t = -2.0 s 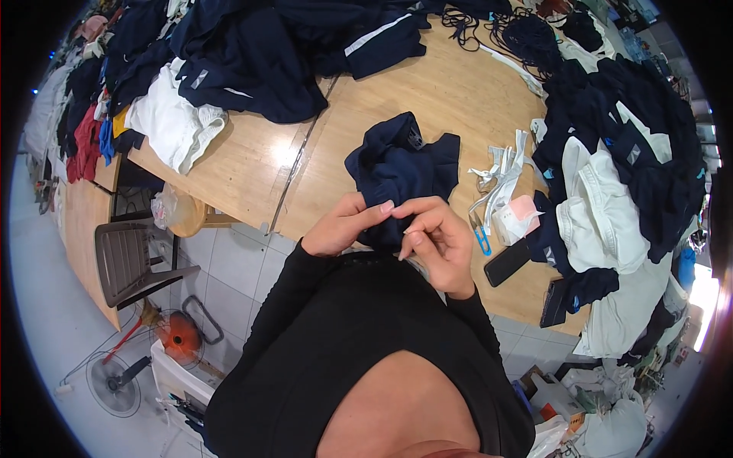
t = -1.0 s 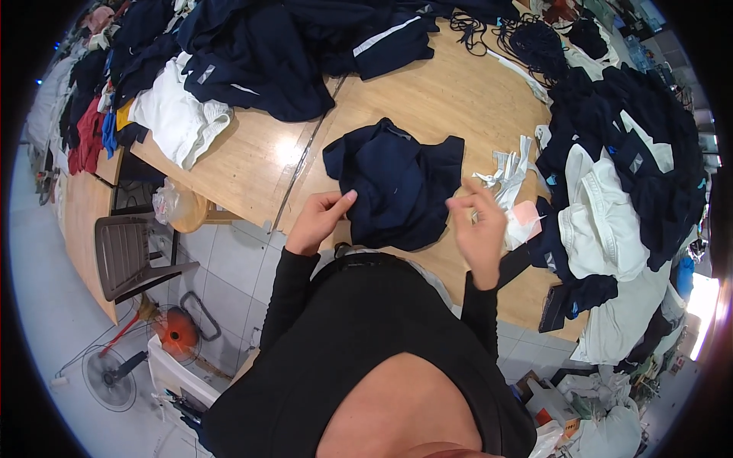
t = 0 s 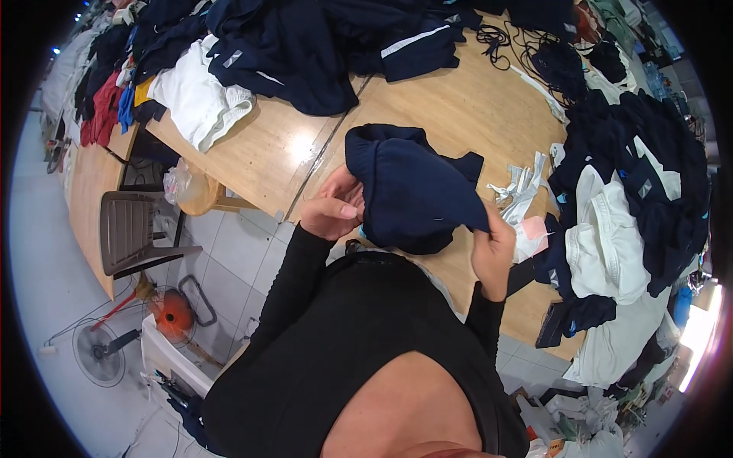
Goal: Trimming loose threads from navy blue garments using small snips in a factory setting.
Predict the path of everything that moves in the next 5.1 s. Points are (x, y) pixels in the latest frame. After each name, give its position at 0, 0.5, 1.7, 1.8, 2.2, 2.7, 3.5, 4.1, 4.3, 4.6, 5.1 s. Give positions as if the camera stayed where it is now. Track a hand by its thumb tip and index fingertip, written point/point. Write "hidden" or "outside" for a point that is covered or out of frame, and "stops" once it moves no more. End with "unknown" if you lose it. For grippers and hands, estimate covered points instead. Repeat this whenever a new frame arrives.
navy blue shorts: (410, 191) (436, 197) (427, 195) (429, 193) (428, 196) (426, 195) (430, 195) (430, 195) (431, 194) (431, 194) (425, 197)
blue-handled thread snips: (499, 253) (499, 253) (499, 253) (499, 253) (499, 253) (489, 236) (512, 241) (457, 244) (457, 242) (455, 239) (483, 244)
left hand: (345, 218)/(382, 161) (410, 221)/(399, 168) (416, 245)/(395, 236) (416, 242)/(395, 233) (415, 236)/(391, 230) (407, 207)/(406, 200) (417, 215)/(418, 213) (417, 232)/(419, 226) (418, 231)/(417, 226) (418, 232)/(415, 228) (421, 241)/(408, 235)
right hand: (479, 223)/(475, 198) (522, 206)/(527, 202) (428, 239)/(431, 227) (423, 234)/(427, 228) (448, 221)/(453, 222) (489, 237)/(498, 232) (519, 232)/(517, 220) (426, 245)/(462, 233) (428, 243)/(462, 234) (427, 241)/(459, 233) (443, 236)/(467, 195)

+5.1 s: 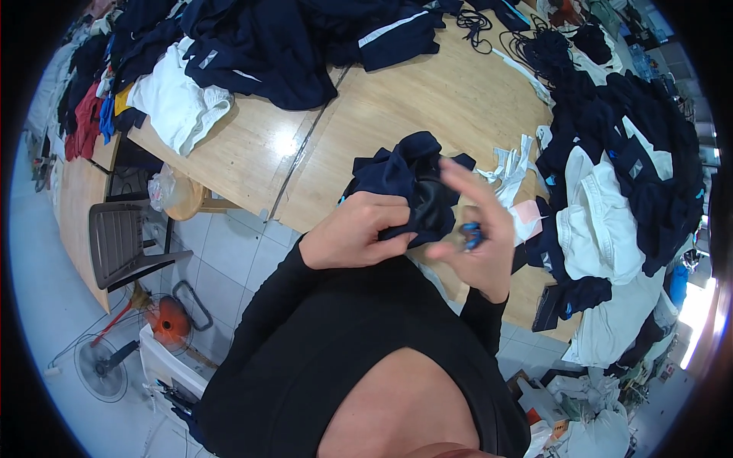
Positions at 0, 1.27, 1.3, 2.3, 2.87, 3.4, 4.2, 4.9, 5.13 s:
navy blue shorts: (410, 187) (377, 182) (378, 180) (387, 152) (375, 160) (374, 165) (364, 161) (445, 130) (430, 132)
blue-handled thread snips: (471, 236) (446, 194) (457, 202) (476, 224) (461, 220) (408, 266) (442, 166) (603, 201) (540, 197)
left hand: (408, 233)/(394, 227) (337, 174)/(334, 163) (332, 166)/(326, 154) (337, 145)/(373, 132) (311, 147)/(359, 125) (349, 196)/(360, 132) (319, 156)/(309, 147) (233, 120)/(223, 77) (296, 122)/(299, 96)
right hand: (430, 227)/(453, 184) (420, 189)/(422, 181) (427, 194)/(429, 185) (462, 213)/(454, 209) (430, 205)/(435, 197) (390, 263)/(373, 251) (429, 157)/(431, 158) (577, 157)/(600, 143) (522, 180)/(530, 153)

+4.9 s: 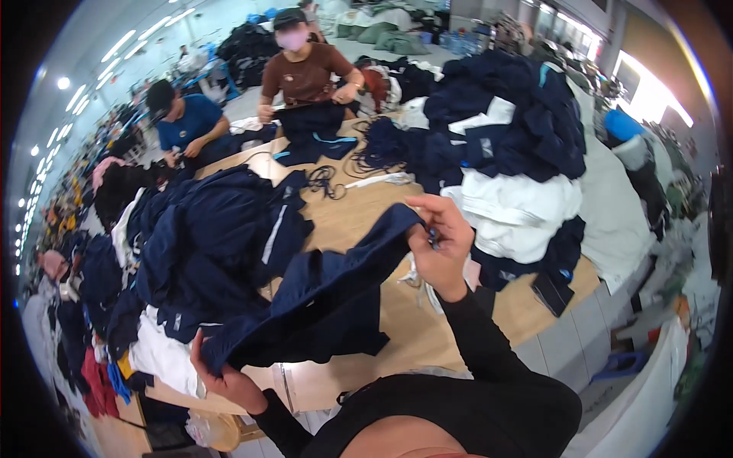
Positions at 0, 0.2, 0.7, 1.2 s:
navy blue shorts: (321, 295) (328, 296) (324, 350) (559, 73)
blue-handled thread snips: (432, 236) (418, 269) (344, 325) (617, 126)
left hand: (220, 356)/(198, 333) (256, 340)/(247, 324) (309, 333)/(292, 318) (277, 346)/(266, 336)
right hand: (406, 227)/(405, 205) (408, 267)/(395, 249) (334, 341)/(307, 326) (591, 114)/(591, 108)

